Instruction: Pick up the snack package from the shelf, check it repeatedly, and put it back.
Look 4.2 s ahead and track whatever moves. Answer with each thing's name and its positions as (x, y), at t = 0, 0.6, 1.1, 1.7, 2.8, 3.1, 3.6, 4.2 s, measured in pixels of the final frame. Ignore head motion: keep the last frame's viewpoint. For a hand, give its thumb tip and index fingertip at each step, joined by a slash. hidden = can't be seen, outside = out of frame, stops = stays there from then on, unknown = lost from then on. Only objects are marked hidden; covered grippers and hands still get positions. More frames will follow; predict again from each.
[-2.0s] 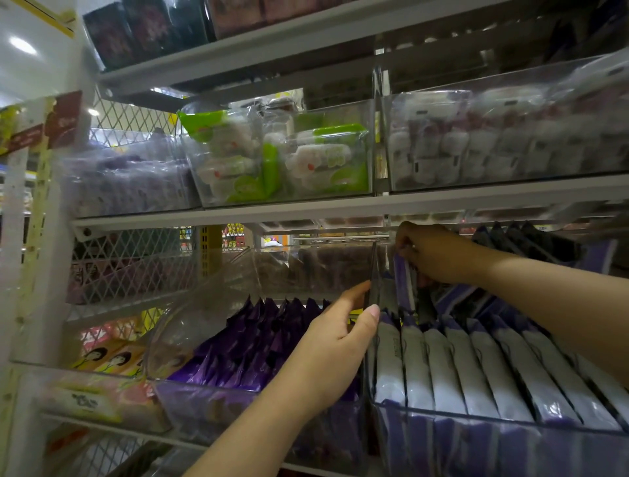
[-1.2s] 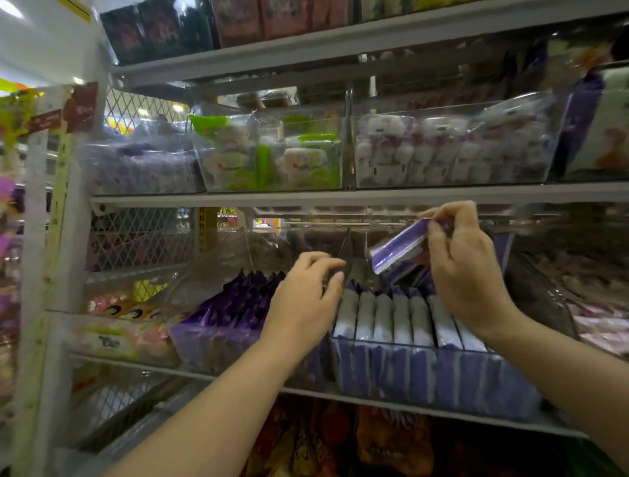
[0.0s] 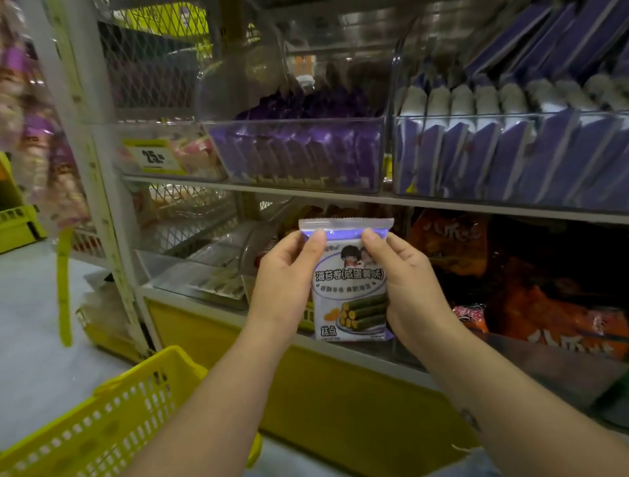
white and purple seaweed roll snack packet: (349, 280) (344, 299) (332, 295) (343, 282) (332, 270) (320, 276) (326, 276) (332, 267)
left hand: (328, 228)/(340, 234) (310, 245)/(333, 256) (291, 247)/(313, 255) (320, 288)/(316, 255) (303, 262)/(274, 218) (301, 252)/(285, 223) (283, 261)/(269, 232) (332, 284)/(285, 216)
right hand: (362, 232)/(346, 237) (371, 243)/(339, 250) (342, 288)/(323, 296) (352, 278)/(333, 288) (346, 287)/(351, 246) (336, 295)/(329, 255) (337, 293)/(332, 249) (339, 284)/(337, 233)

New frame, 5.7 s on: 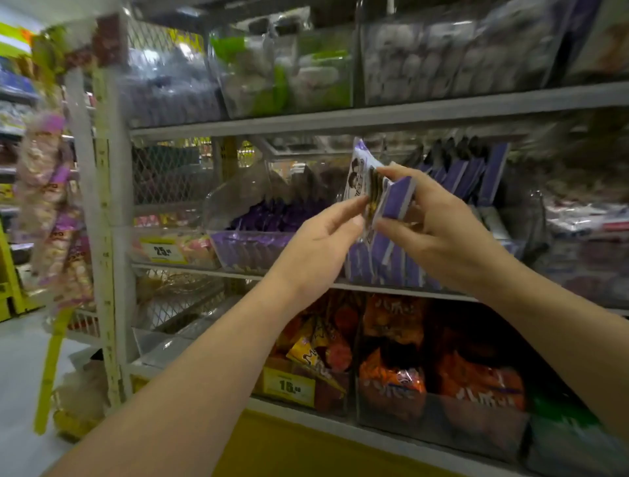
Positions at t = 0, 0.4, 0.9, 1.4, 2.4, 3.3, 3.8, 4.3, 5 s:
white and purple seaweed roll snack packet: (375, 194) (391, 167) (370, 176) (374, 183) stops
white and purple seaweed roll snack packet: hidden hidden hidden (395, 181) (353, 203) (309, 343) (315, 366) (308, 373) (326, 370)
left hand: (357, 217)/(374, 195) (344, 214)/(352, 194) (348, 209)/(357, 187) (347, 209)/(354, 185) (321, 184)/(347, 188) (298, 315)/(302, 310) (293, 336)/(307, 341) (276, 328)/(302, 332) (309, 360)/(326, 367)
right hand: (371, 217)/(370, 163) (378, 165)/(388, 161) (368, 175)/(374, 172) (393, 181)/(398, 187) (369, 249)/(358, 218) (318, 313)/(305, 309) (324, 333)/(309, 331) (326, 320)/(305, 334) (343, 319)/(323, 331)

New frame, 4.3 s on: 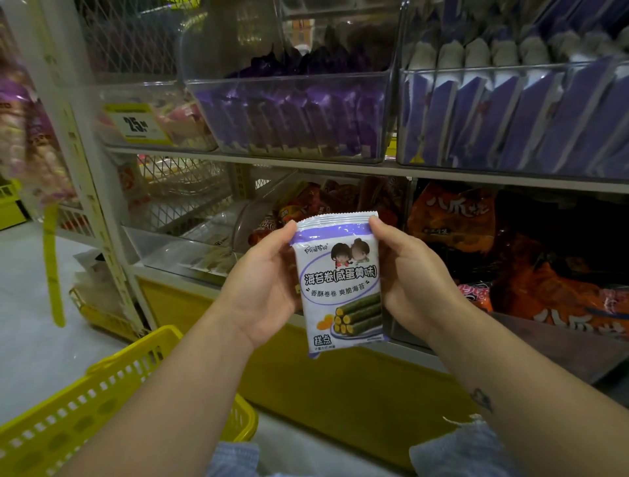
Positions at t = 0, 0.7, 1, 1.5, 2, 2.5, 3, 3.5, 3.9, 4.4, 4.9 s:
white and purple seaweed roll snack packet: (339, 283) (363, 281) (362, 285) (346, 269) (316, 256) (334, 257) (321, 251) (332, 221) (334, 220) (323, 226) (319, 242)
left hand: (295, 226)/(330, 232) (343, 268)/(364, 277) (334, 270)/(363, 281) (317, 261)/(325, 244) (337, 246)/(334, 222) (312, 248)/(318, 216) (290, 231)/(293, 210) (340, 269)/(309, 199) (337, 282)/(305, 194) (334, 271)/(321, 217) (300, 254)/(319, 245)
right hand: (366, 217)/(336, 234) (387, 217)/(358, 233) (381, 221)/(356, 239) (363, 225)/(344, 225) (353, 223)/(343, 208) (349, 233)/(347, 212) (341, 254)/(333, 207) (344, 236)/(320, 228) (349, 232)/(326, 219) (333, 241)/(319, 223) (327, 253)/(312, 236)

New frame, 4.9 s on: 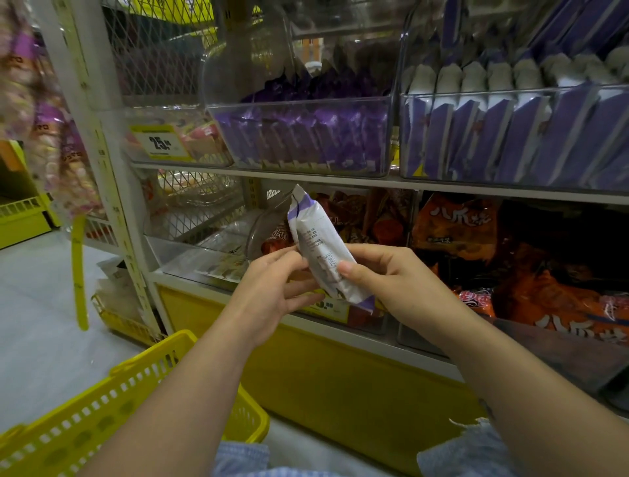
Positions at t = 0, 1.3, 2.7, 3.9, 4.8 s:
white and purple seaweed roll snack packet: (327, 250) (446, 62) (426, 33) (435, 31) (435, 31)
white and purple seaweed roll snack packet: hidden hidden hidden (491, 14) outside
left hand: (310, 261)/(327, 253) outside (413, 2)/outside (414, 0)/outside outside
right hand: (335, 260)/(321, 245) (476, 74)/outside (442, 29)/outside outside outside

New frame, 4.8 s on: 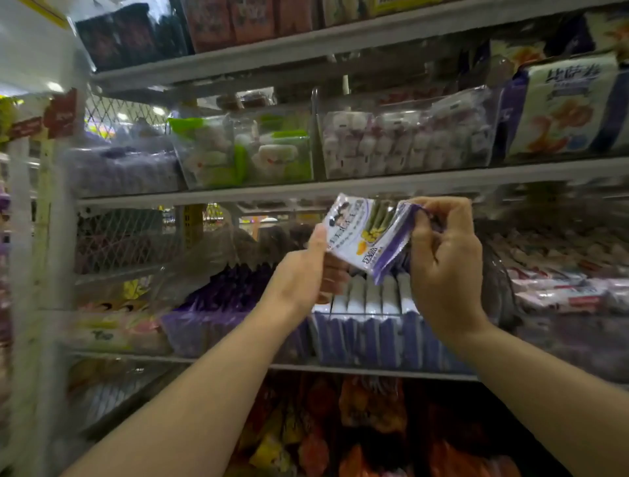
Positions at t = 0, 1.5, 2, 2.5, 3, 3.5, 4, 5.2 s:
white and purple seaweed roll snack packet: (371, 234) outside (273, 470) (278, 459) (262, 449) (266, 468) outside (253, 460)
left hand: (322, 222)/(349, 270) (247, 435)/(257, 453) outside/(260, 451) outside/(265, 475) (259, 476)/(257, 420) outside/(274, 446) outside/(255, 435) (250, 453)/(232, 425)
right hand: (417, 210)/(414, 209) (298, 426)/(272, 443) (282, 463)/outside (290, 441)/(267, 462) (265, 464)/(253, 448) (287, 437)/(275, 433) outside/(250, 442) (273, 464)/outside

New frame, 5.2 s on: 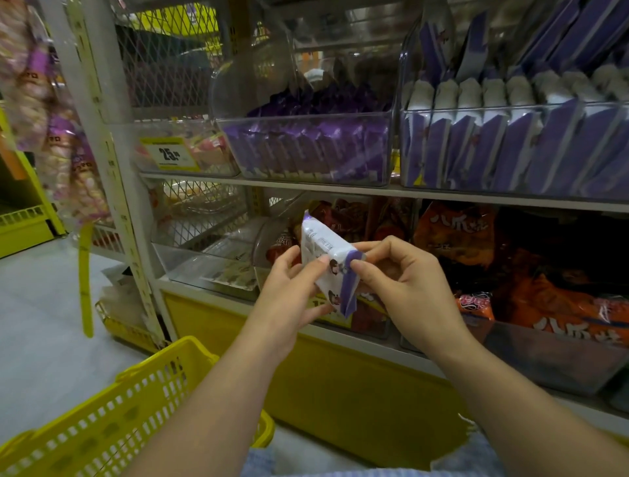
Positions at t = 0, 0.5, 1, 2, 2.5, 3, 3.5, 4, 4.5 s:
white and purple seaweed roll snack packet: (433, 49) (433, 49) (433, 49) (433, 49) (433, 49) (433, 49) (432, 51) (426, 42) (422, 56)
white and purple seaweed roll snack packet: (329, 264) (308, 253) (318, 246) (348, 236) (528, 39) outside outside (459, 37) (455, 40)
left hand: (326, 259)/(304, 240) (316, 277)/(305, 253) (301, 257)/(309, 251) (369, 264)/(335, 184) (473, 87)/(479, 32) (436, 24)/outside (426, 23)/(427, 26) outside (421, 22)/outside
right hand: (353, 266)/(361, 276) (340, 278)/(352, 288) (364, 266)/(375, 270) (345, 306)/(350, 209) (543, 19)/outside outside outside (453, 9)/(447, 22) (443, 53)/(442, 20)

